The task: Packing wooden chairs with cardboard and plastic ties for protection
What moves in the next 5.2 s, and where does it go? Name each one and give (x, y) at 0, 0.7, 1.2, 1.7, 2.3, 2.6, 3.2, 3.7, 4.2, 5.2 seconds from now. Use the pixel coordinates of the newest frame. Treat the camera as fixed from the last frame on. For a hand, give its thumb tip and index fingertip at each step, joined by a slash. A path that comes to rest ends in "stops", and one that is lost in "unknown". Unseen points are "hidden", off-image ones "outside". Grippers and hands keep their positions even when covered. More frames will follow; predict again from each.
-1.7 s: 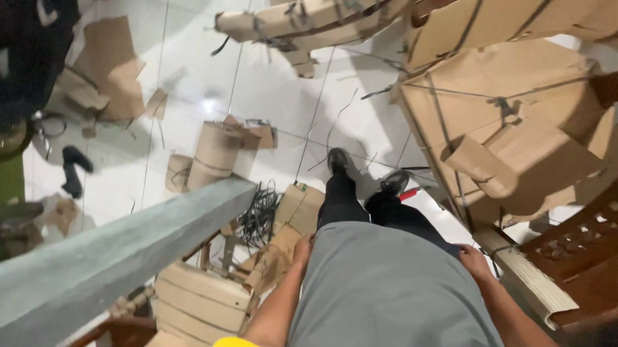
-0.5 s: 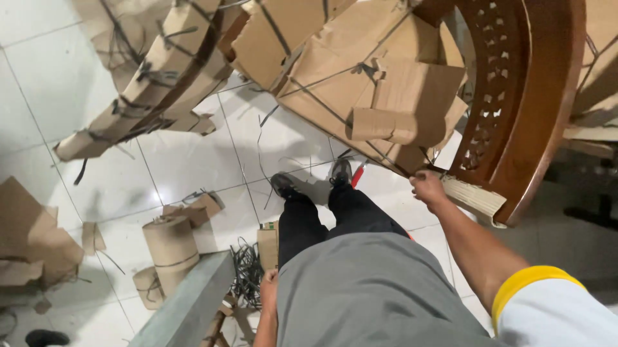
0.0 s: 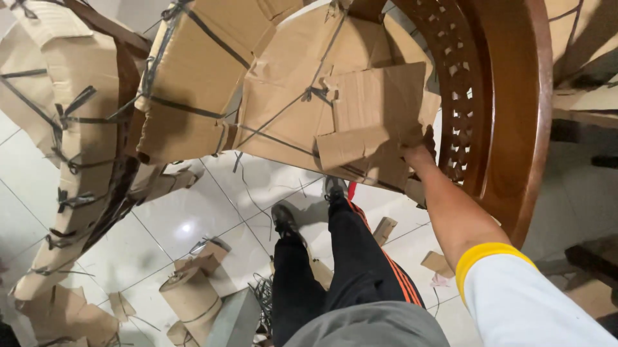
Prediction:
brown cardboard piece: (375, 114) (360, 117) (371, 64) (326, 83) stops
long pale creased cardboard sheet: hidden hidden hidden hidden hidden hidden (335, 306) (335, 306) (335, 306) (356, 290)
left hand: (276, 308)/(278, 309) (281, 312)/(284, 307) (291, 311)/(297, 308) (301, 328)/(306, 321) (257, 312)/(262, 311) (201, 294)/(206, 293) (237, 283)/(238, 284) (240, 285)/(236, 284) (253, 290)/(250, 260) (251, 261)/(252, 245)
right hand: (395, 147)/(406, 149) (401, 139)/(410, 132) (429, 105)/(425, 101) (331, 209)/(334, 191) (370, 230)/(374, 216) (353, 292)/(351, 284) (298, 325)/(292, 320) (289, 333)/(286, 328) (300, 305)/(305, 298) (367, 315)/(371, 314)

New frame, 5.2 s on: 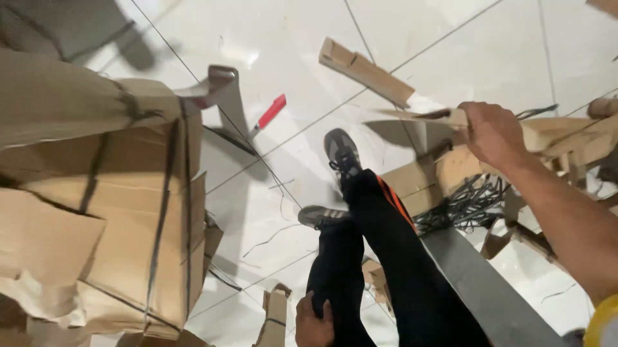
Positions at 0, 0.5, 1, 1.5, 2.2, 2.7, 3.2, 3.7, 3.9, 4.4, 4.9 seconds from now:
long pale creased cardboard sheet: (425, 119) outside hidden hidden outside outside outside outside outside outside outside
left hand: (326, 301)/(310, 290) outside/(313, 337) unknown

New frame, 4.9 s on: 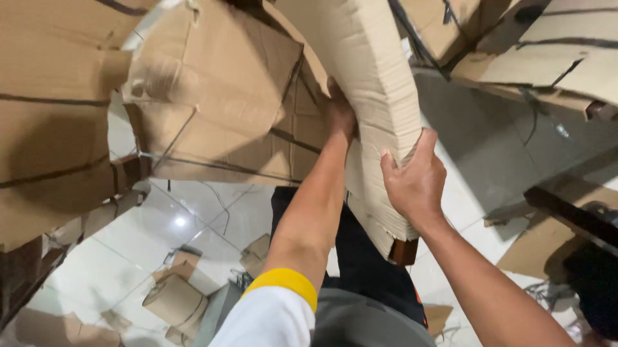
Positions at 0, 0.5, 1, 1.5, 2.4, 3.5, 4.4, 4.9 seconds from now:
long pale creased cardboard sheet: (372, 101) (368, 73) (364, 76) (362, 129) (376, 172) (310, 214) stops
left hand: (331, 76)/(328, 82) (438, 116)/(356, 88) (424, 124)/(357, 87) (433, 161)/(360, 121) (288, 228)/(275, 216) (278, 318)/(288, 313) (258, 322)/(269, 328) (244, 280)/(248, 299)
right hand: (386, 152)/(414, 137) (382, 159)/(411, 145) (386, 184)/(413, 157) (385, 192)/(411, 172) (396, 198)/(448, 146) (299, 305)/(292, 278) (284, 291)/(284, 261) unknown

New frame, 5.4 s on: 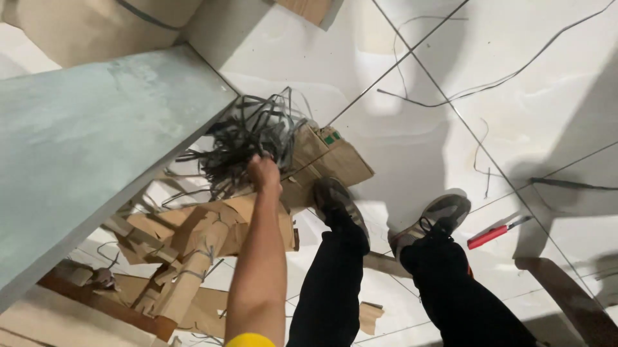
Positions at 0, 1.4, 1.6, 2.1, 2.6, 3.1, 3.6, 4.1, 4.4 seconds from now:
bundle of black plastic ties: (246, 145) outside outside outside stops

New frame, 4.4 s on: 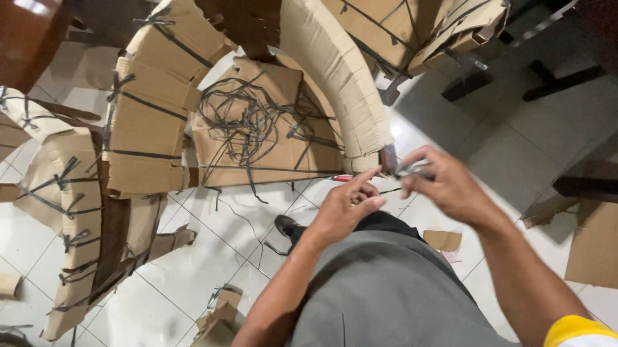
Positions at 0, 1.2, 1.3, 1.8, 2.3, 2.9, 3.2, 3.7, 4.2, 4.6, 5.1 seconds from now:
single black plastic tie: (401, 173) (338, 174) (339, 179) (347, 162) (356, 142) (378, 134) (394, 114) (404, 113) (394, 116) (396, 121) (388, 113)
left hand: (382, 202)/(378, 167) (326, 153)/(322, 153) (323, 154)/(320, 153) (337, 172)/(336, 173) (339, 159)/(336, 163) (343, 155)/(339, 164) (360, 130)/(353, 145) (414, 85)/(411, 101) (391, 126)/(389, 124) (392, 116)/(392, 115) (386, 123)/(383, 125)
right hand: (402, 184)/(401, 164) (346, 179)/(339, 165) (359, 175)/(347, 163) (423, 146)/(404, 147) (370, 127)/(367, 119) (401, 128)/(399, 136) (412, 111)/(407, 114) (399, 107)/(392, 112) (400, 109)/(398, 123) (413, 122)/(412, 127) (389, 95)/(381, 90)

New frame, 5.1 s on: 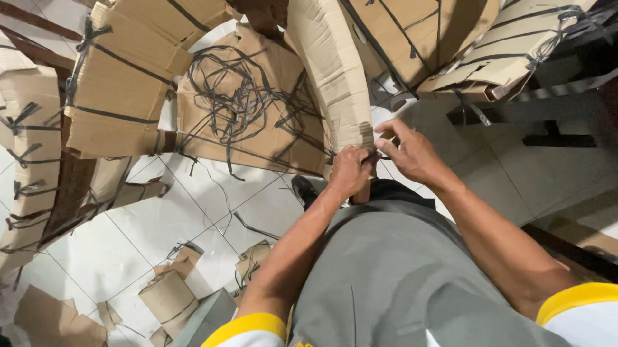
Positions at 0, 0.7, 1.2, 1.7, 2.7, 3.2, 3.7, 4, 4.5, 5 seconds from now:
left hand: (371, 162)/(368, 163) (374, 149)/(370, 157) (370, 144)/(370, 150) (366, 140)/(364, 142) (366, 152)/(363, 144) (377, 177)/(368, 169) (355, 174)/(351, 175) (355, 172)/(348, 176) (358, 160)/(362, 169) (376, 163)/(377, 158)
right hand: (379, 143)/(374, 133) (376, 159)/(376, 150) (376, 156)/(373, 150) (376, 167)/(371, 156) (378, 167)/(382, 172) (376, 167)/(376, 172) (383, 155)/(389, 161) (402, 152)/(406, 163) (405, 127)/(402, 142) (386, 148)/(395, 155)

